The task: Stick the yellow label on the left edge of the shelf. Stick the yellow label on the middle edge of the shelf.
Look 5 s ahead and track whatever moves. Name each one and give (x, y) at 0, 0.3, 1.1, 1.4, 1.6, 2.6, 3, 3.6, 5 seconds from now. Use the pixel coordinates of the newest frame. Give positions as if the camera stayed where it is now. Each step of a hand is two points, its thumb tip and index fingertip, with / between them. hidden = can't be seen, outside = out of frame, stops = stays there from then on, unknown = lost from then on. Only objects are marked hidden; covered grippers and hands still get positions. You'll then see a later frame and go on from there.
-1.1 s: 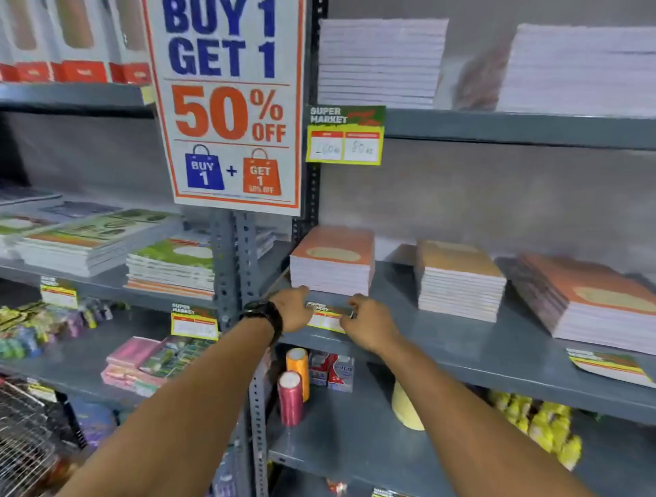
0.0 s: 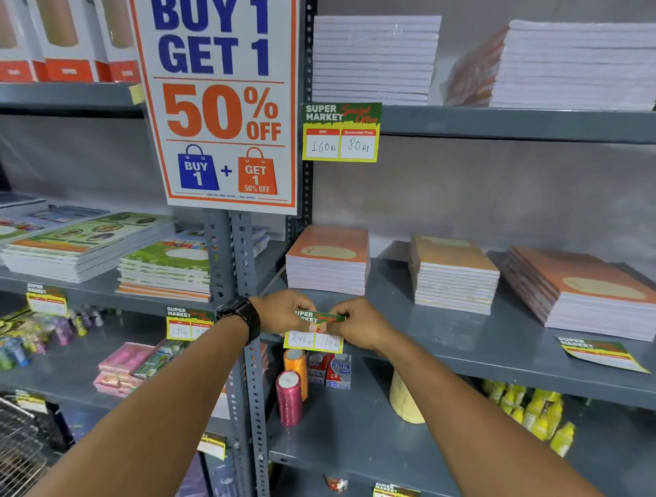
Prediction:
yellow and green price label: (314, 333) (310, 357) (314, 351) (312, 350) (316, 352) (326, 353) stops
yellow and green price label: (603, 353) (603, 353) (603, 353) (603, 353) (603, 353) (624, 356) (608, 355) (640, 382) (599, 399)
left hand: (317, 328)/(314, 325) (313, 341)/(306, 342) (312, 337)/(301, 336) (307, 334)/(303, 321) (306, 335)/(306, 324) (608, 357)/(581, 346) (602, 350)/(569, 331) (635, 369)/(634, 360) (611, 393)/(618, 386)
right hand: (324, 328)/(325, 330) (324, 343)/(325, 337) (320, 338)/(329, 334) (319, 336)/(333, 322) (322, 335)/(337, 321) (645, 354)/(652, 349) (618, 348)/(623, 335) (650, 378)/(655, 367) (637, 401)/(644, 401)

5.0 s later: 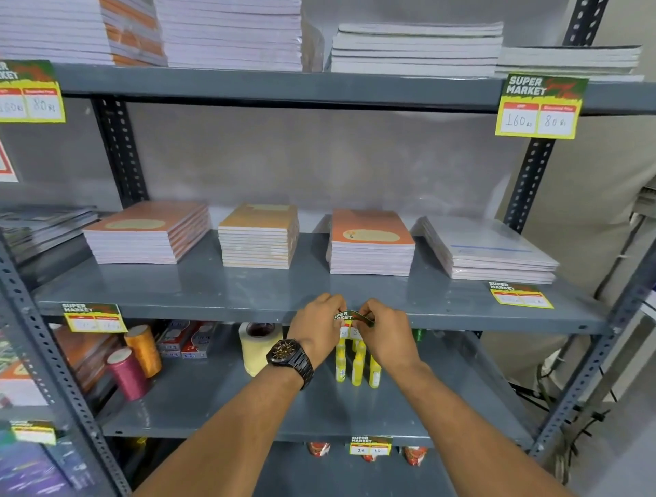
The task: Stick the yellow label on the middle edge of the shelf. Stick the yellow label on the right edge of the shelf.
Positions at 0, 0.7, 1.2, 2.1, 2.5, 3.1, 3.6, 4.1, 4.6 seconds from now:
yellow and green price label: (520, 295) (520, 295) (520, 295) (516, 294) (517, 294) (520, 295) (525, 329) (518, 335) (510, 336)
left hand: (339, 318)/(343, 311) (333, 328)/(323, 308) unknown
right hand: (357, 321)/(361, 319) (365, 325)/(377, 312) unknown

